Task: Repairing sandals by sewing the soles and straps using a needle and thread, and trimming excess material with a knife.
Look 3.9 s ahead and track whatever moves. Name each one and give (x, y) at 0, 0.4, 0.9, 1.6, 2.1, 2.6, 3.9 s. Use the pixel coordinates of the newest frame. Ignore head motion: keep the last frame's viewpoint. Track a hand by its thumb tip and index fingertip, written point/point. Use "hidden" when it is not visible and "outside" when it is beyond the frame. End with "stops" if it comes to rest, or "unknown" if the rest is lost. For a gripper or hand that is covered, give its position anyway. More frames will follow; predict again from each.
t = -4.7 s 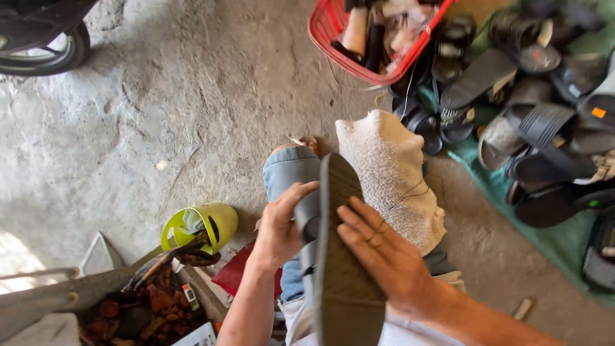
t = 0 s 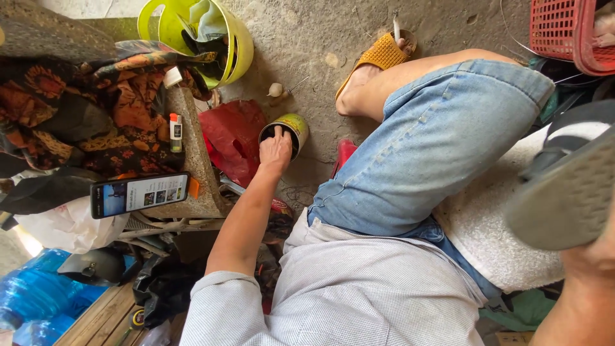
dark gray slide sandal with zigzag tread: (572, 190) (550, 151) (577, 148) (553, 131) (580, 123) (578, 114) (579, 120)
wooden-handled metal grooving tool: hidden (271, 142) (357, 144) (416, 179) (425, 189) (467, 171) (468, 167)
left hand: (285, 140)/(283, 140) (265, 151)/(256, 151) (328, 164)/(352, 160) (413, 200)/(418, 171) (427, 199)/(440, 176) (444, 196)/(477, 170) (436, 188)/(480, 170)
right hand: (559, 182)/(586, 170) (505, 206)/(541, 156) (586, 236)/outside (530, 226)/(510, 185) (557, 179)/(560, 153) (515, 163)/(518, 154) (494, 165)/(509, 151)

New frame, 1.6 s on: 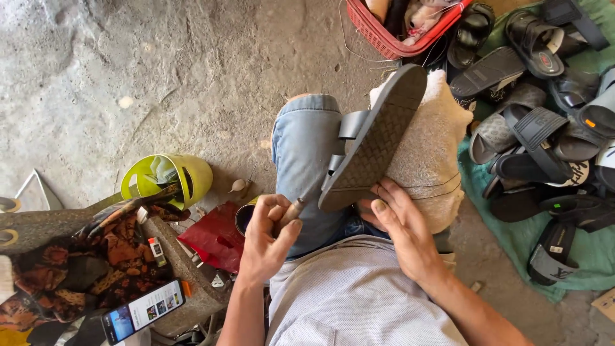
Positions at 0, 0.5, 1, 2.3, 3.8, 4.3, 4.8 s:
dark gray slide sandal with zigzag tread: (377, 136) (384, 126) (382, 120) (391, 122) (371, 146) (364, 143) (369, 138)
wooden-handled metal grooving tool: (292, 210) (298, 215) (307, 193) (316, 189) (321, 191) (321, 188) (325, 175)
left hand: (298, 225)/(290, 205) (304, 221)/(303, 202) (305, 215)/(308, 191) (307, 211)/(318, 189) (310, 220)/(316, 194) (312, 215)/(324, 192) (315, 199)/(328, 177)
right hand: (381, 208)/(381, 182) (381, 169)/(387, 149) (357, 170)/(364, 161) (353, 175)/(358, 161) (351, 203)/(347, 194) (349, 162)/(357, 161) (353, 164)/(357, 167)

